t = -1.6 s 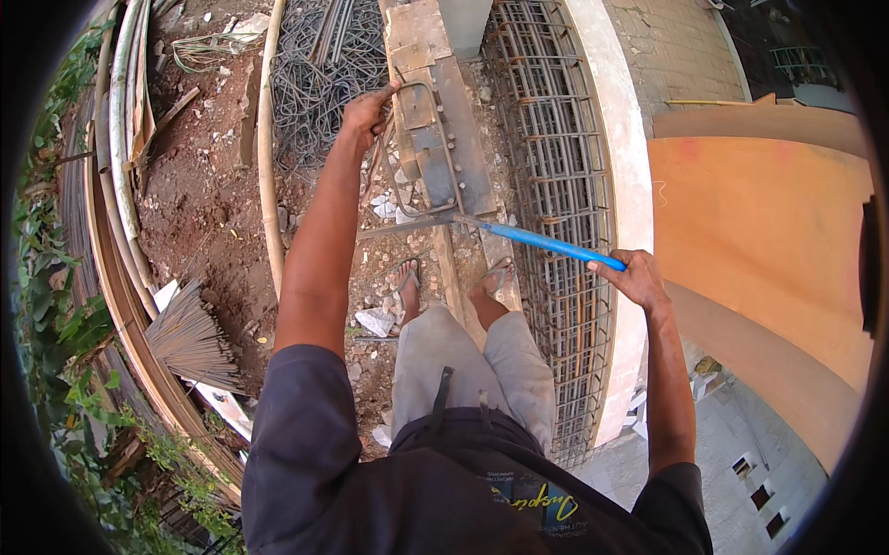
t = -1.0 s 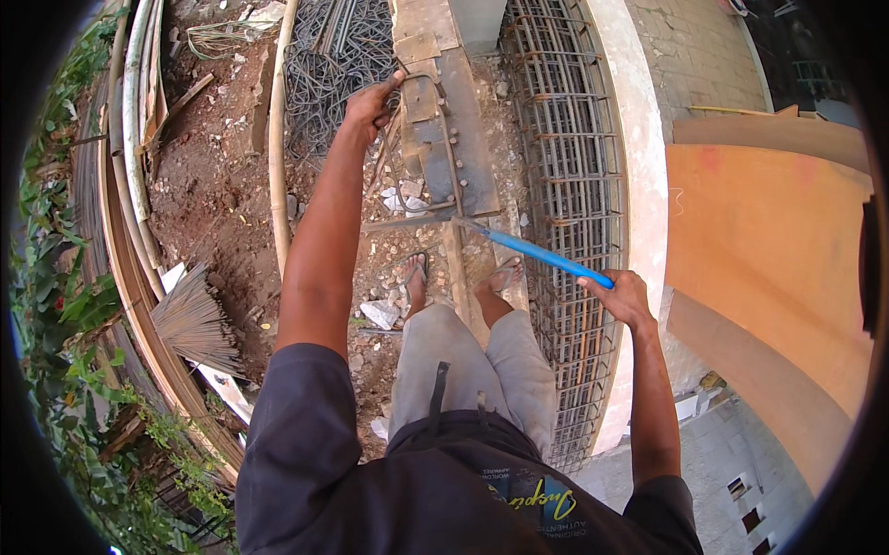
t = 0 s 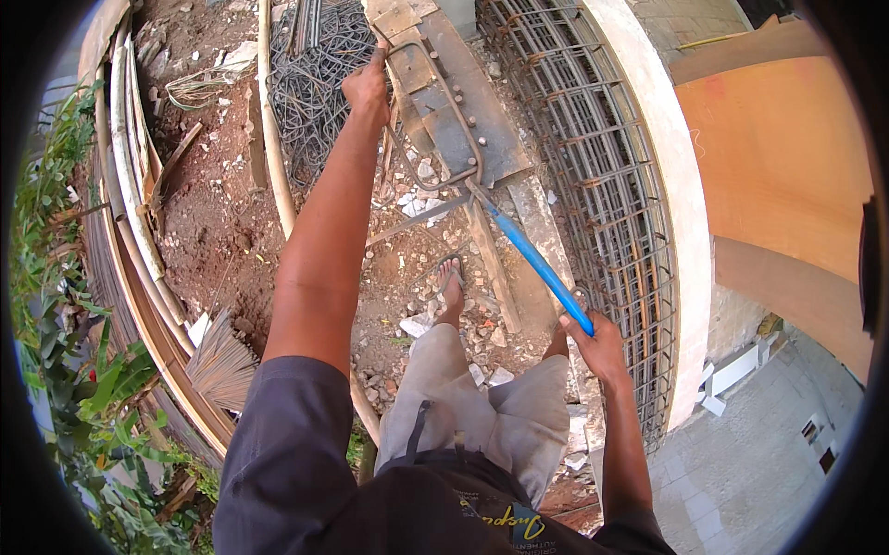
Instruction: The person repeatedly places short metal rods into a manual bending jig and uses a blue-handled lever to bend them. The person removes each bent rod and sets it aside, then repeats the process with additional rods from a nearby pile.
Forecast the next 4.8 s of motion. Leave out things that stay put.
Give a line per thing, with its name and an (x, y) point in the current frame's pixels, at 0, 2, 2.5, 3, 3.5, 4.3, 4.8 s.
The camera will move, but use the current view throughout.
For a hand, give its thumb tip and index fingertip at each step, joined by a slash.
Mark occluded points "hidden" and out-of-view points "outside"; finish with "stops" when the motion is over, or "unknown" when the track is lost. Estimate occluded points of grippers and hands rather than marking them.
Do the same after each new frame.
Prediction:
blue-handled bending lever: (533, 259) (582, 329) (602, 318) (621, 279) (644, 315) (609, 307) (608, 278)
short metal rod: hidden hidden hidden hidden hidden outside (337, 6)
left hand: (387, 46)/(386, 66) (188, 147)/(225, 151) (386, 283)/(389, 282) (387, 339)/(391, 339) (296, 53)/(294, 51) (313, 38)/(319, 28) (433, 211)/(440, 149)
right hand: (562, 322)/(578, 337) (551, 371)/(551, 387) (578, 362)/(579, 377) (619, 332)/(628, 342) (619, 361)/(621, 373) (599, 353)/(607, 365) (614, 333)/(627, 334)

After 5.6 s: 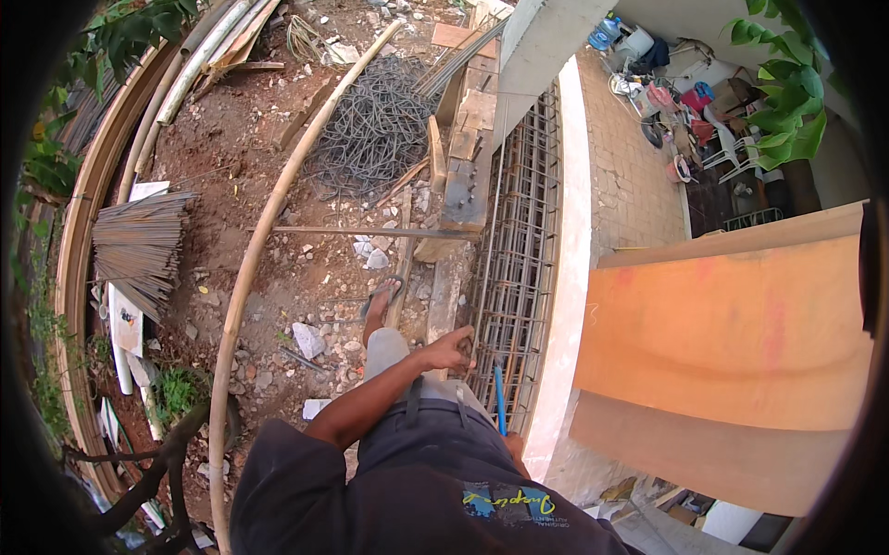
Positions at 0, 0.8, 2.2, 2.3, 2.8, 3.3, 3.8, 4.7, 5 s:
blue-handled bending lever: (500, 394) (498, 374) (496, 368) (498, 366) (499, 294) (506, 252) (497, 258) (438, 283) (441, 277)
short metal rod: (489, 233) (463, 245) (454, 221) stops
left hand: (473, 363)/(475, 340) (457, 359)/(462, 343) (448, 306)/(444, 309) (448, 307)/(445, 310) (447, 307)/(444, 314) (447, 316)/(444, 324) (445, 312)/(443, 325) (355, 236)/(335, 251) (359, 245)/(341, 257)
right hand: (492, 428)/(502, 437) (495, 407)/(504, 417) (494, 401)/(503, 412) (496, 400)/(504, 411) (514, 334)/(518, 345) (536, 269)/(549, 283) (524, 280)/(539, 300) (425, 316)/(418, 339) (433, 311)/(428, 336)

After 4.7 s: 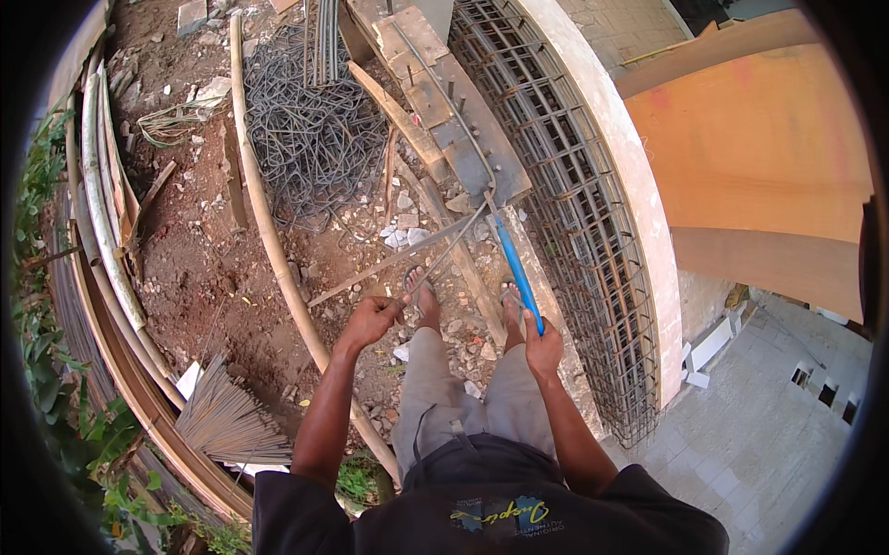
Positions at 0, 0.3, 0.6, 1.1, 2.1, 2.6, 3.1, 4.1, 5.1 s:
blue-handled bending lever: (514, 264) (517, 264) (519, 281) (459, 273) (614, 249) (577, 246) (553, 239) (562, 201) (523, 260)
short metal rod: (486, 180) (484, 184) (475, 182) (461, 187) (528, 237) (453, 195) (446, 177) (438, 174) (434, 184)
left hand: (402, 297)/(394, 323) (413, 303)/(404, 320) (408, 301)/(396, 320) (358, 247)/(341, 260) (339, 395)/(320, 386) (399, 211)/(375, 215) (390, 186)/(365, 201) (385, 183)/(353, 196) (454, 267)/(447, 297)
right hand: (527, 315)/(532, 334) (536, 313)/(542, 332) (536, 323)/(542, 348) (448, 339)/(447, 362) (599, 307)/(596, 306) (560, 291)/(559, 292) (539, 282)/(543, 284) (613, 215)/(630, 218) (538, 307)/(549, 328)

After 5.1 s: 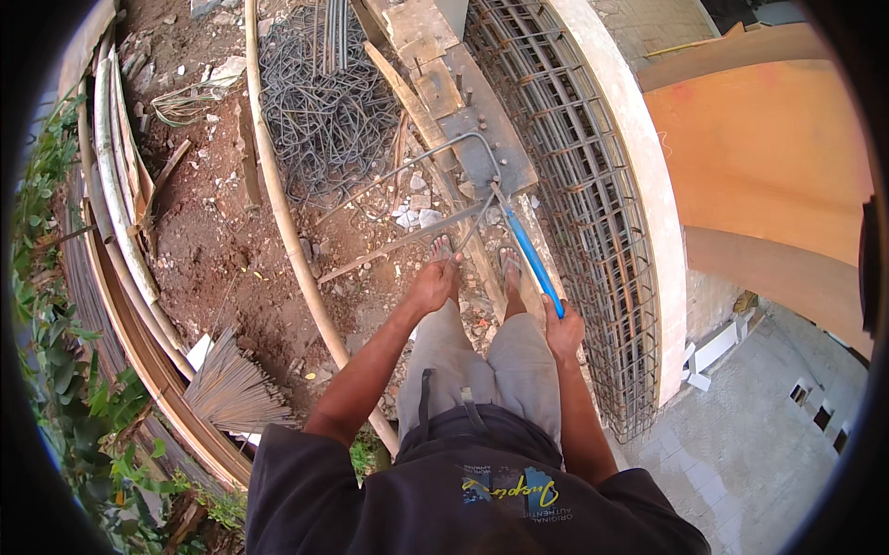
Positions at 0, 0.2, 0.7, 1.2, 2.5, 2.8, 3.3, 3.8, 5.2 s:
blue-handled bending lever: (529, 253) (539, 250) (531, 266) (470, 265) (527, 259) (588, 216) (573, 232) (587, 208) (570, 203)
short metal rod: (444, 173) (447, 171) (442, 170) (426, 171) (447, 209) (479, 155) (474, 143) (455, 141) (446, 142)
left hand: (459, 256)/(452, 284) (465, 256)/(461, 276) (456, 252)/(448, 276) (415, 225)/(395, 237) (440, 222)/(436, 198) (446, 162)/(455, 160) (450, 147)/(462, 143) (425, 144)/(436, 141) (406, 78)/(412, 90)
right hand: (541, 300)/(550, 320) (561, 298)/(572, 317) (547, 324)/(553, 333) (457, 334)/(465, 353) (529, 339)/(540, 352) (559, 300)/(565, 317) (548, 315)/(554, 329) (585, 293)/(590, 306) (620, 222)/(631, 223)

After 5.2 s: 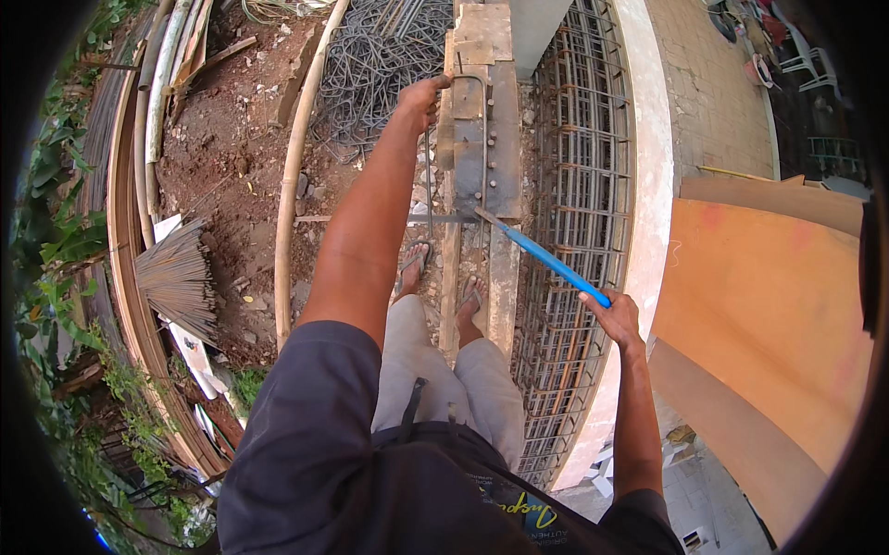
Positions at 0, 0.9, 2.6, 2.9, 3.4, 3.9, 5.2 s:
blue-handled bending lever: (545, 257) (498, 288) (438, 277) (446, 277) (519, 296) (558, 271) (531, 291)
short metal rod: (457, 146) (469, 152) (466, 148) (471, 146) (439, 151) (430, 182) (429, 172)
left hand: (450, 72)/(451, 85) (464, 69)/(453, 83) (459, 73)/(454, 90) (463, 73)/(458, 91) (387, 96)/(415, 97) (360, 155)/(387, 141) (410, 151)/(389, 139)
right hand: (583, 296)/(595, 303) (493, 344)/(500, 362) (393, 331)/(393, 345) (402, 333)/(400, 348) (471, 353)/(470, 370) (537, 338)/(537, 350) (541, 362)/(548, 370)

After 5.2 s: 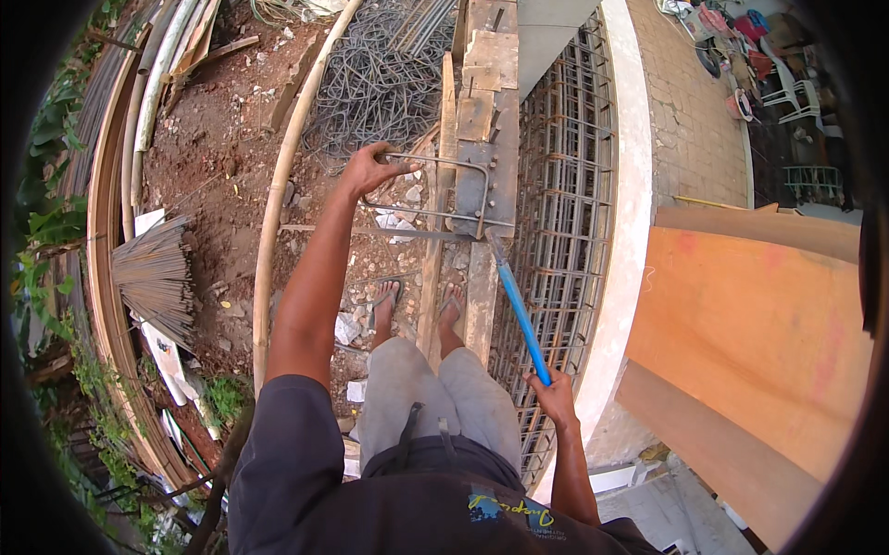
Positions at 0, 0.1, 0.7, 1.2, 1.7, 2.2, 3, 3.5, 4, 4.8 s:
blue-handled bending lever: (518, 308) (516, 309) (537, 282) (542, 277) (534, 280) (536, 279) (545, 276) (542, 279) (543, 279) (526, 286)
left hand: (412, 167)/(391, 153) (413, 167)/(388, 155) (412, 160)/(387, 162) (406, 160)/(381, 155) (408, 162)/(384, 159) (452, 169)/(427, 161) stops
right hand: (527, 376)/(534, 384) (528, 373)/(535, 380) (574, 331)/(591, 346) (580, 328)/(596, 338) (570, 334)/(585, 345) (574, 334)/(589, 343) (588, 331)/(605, 342) (584, 332)/(601, 343) (583, 333)/(598, 343) (544, 351)/(552, 359)

